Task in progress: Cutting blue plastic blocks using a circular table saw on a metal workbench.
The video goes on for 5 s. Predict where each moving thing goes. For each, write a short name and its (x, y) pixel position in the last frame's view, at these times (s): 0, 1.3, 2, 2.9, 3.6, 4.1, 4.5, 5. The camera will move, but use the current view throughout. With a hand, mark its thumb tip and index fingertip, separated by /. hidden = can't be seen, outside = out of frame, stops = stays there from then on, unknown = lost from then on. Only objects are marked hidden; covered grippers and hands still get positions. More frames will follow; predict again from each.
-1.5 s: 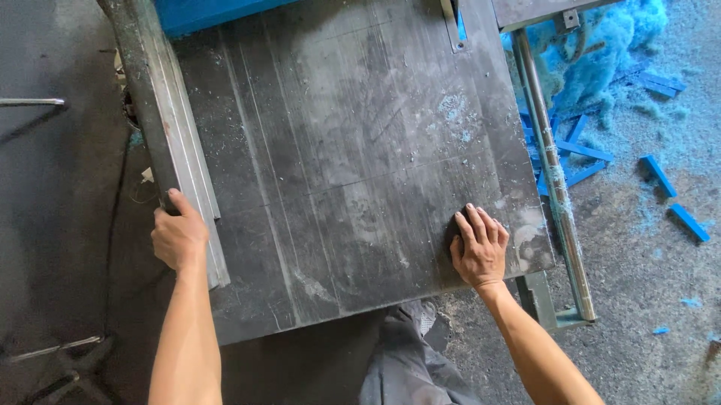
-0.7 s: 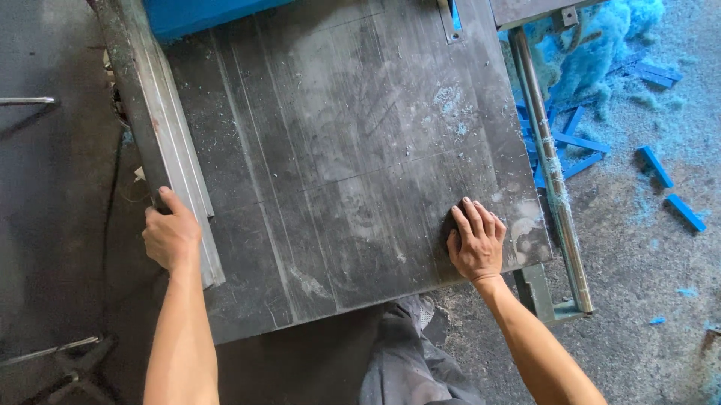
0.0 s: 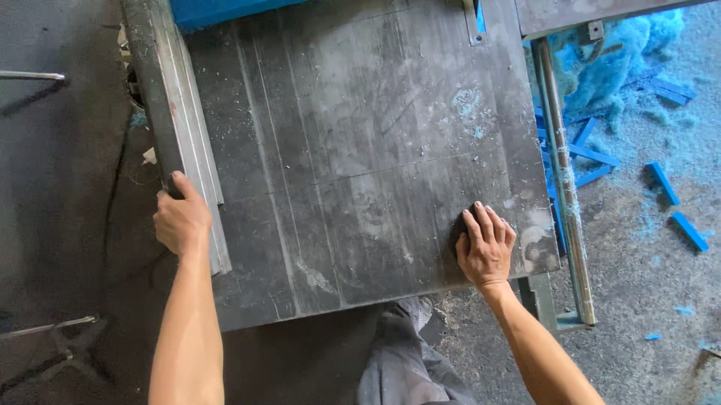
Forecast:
blue plastic block: (231, 10) (231, 10) (231, 10) (231, 10) (384, 105) (475, 152) (541, 221) (560, 243)
left hand: (177, 173)/(180, 199) (180, 173)/(176, 198) (180, 172)/(176, 198) (180, 172)/(173, 195) (316, 181)/(320, 99) (376, 240)/(386, 163) (482, 302)/(449, 262) (486, 335)/(460, 329)
right hand: (464, 234)/(467, 210) (466, 234)/(469, 209) (466, 235)/(469, 209) (466, 233)/(469, 209) (483, 243)/(488, 224) (478, 294)/(472, 287) (476, 308)/(464, 314) (516, 324)/(508, 317)

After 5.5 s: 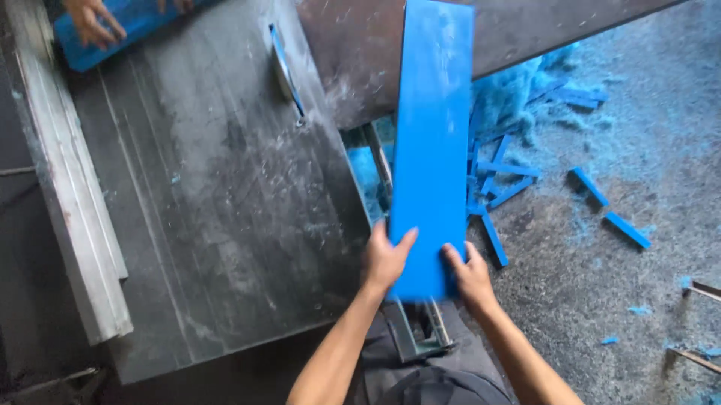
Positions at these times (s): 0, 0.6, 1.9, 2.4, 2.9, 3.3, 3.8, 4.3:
blue plastic block: (434, 146) outside hidden hidden hidden hidden (388, 107) (388, 107)
left hand: (415, 234)/(399, 225) (399, 286)/(401, 281) outside outside (155, 362)/(174, 373) (156, 359)/(173, 373) (149, 364)/(166, 377) (151, 365)/(171, 372)
right hand: (447, 245)/(447, 242) (548, 66)/(555, 64) (317, 365)/(314, 356) (318, 255)/(316, 244) (319, 255)/(316, 240) (316, 255)/(314, 239) stops

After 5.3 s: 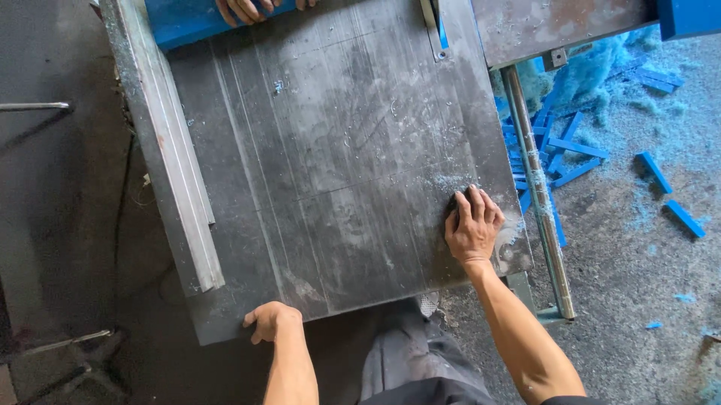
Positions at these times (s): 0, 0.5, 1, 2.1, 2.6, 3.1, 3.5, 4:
blue plastic block: (208, 19) (208, 19) (208, 19) (208, 19) (208, 19) (208, 19) (354, 195) (350, 196)
narrow blue plastic strip: (557, 219) (557, 219) (557, 219) (567, 213) (550, 230) (552, 157) (557, 22) (559, 45)
right hand: (454, 212)/(458, 193) (455, 211)/(459, 191) (460, 211)/(467, 192) (559, 246)/(570, 245) (546, 256)/(553, 252) unknown

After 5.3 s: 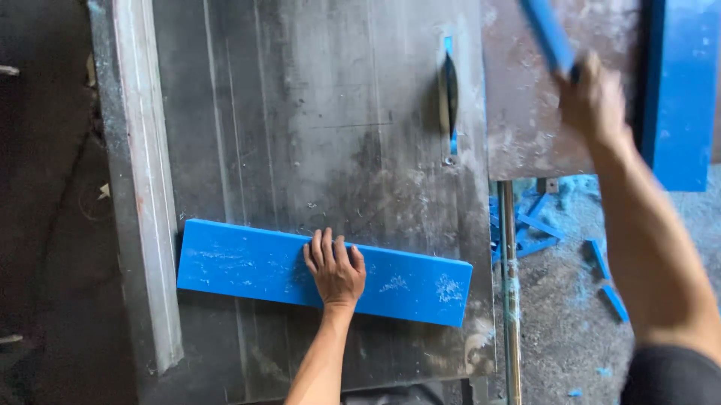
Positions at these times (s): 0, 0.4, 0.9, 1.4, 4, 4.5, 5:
blue plastic block: (322, 272) (333, 290) (338, 341) (347, 300) hidden hidden hidden
narrow blue plastic strip: (548, 34) (530, 298) outside (188, 386) hidden hidden hidden
left hand: (357, 242)/(343, 233) (380, 275)/(365, 261) outside (232, 380)/(226, 391) outside outside outside
right hand: (564, 72)/(584, 69) (522, 356)/(533, 342) outside (464, 381)/(460, 386) unknown

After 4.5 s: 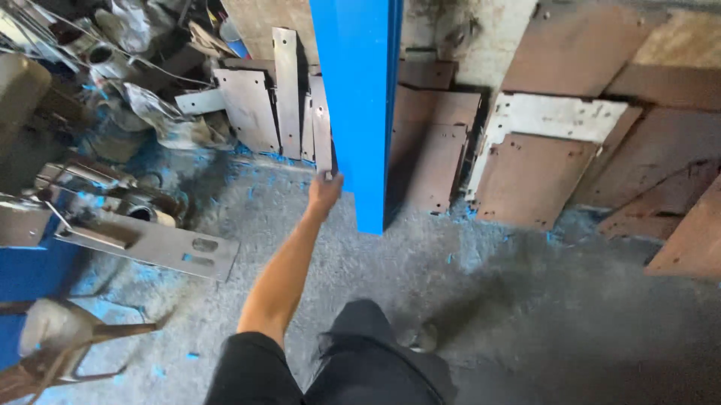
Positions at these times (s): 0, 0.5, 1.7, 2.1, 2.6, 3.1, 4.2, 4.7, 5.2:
long blue plastic plank: (333, 96) (335, 54) (281, 304) (269, 308) outside outside outside hidden hidden
left hand: (340, 172)/(334, 170) outside (348, 266)/(336, 285) (320, 327)/(314, 330) outside outside outside outside (207, 401)/(218, 392)

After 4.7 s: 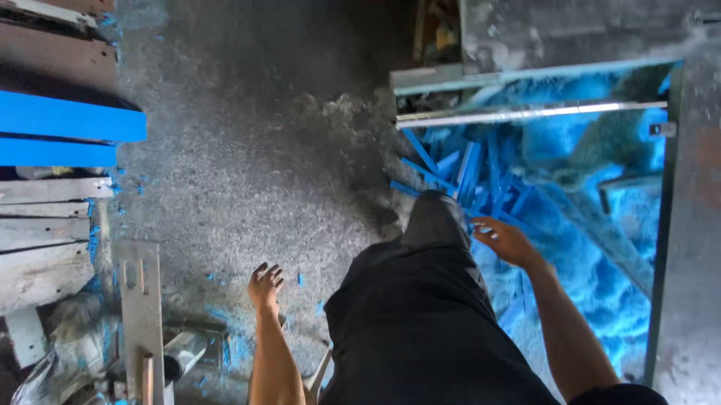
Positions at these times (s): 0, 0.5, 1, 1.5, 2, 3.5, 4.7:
left hand: (271, 268)/(270, 261) (231, 205)/(236, 203) (187, 80)/(198, 86) outside outside outside outside
right hand: (480, 234)/(477, 220) (370, 104)/(372, 96) outside outside outside (371, 37)/(359, 50) (478, 16)/(485, 32)

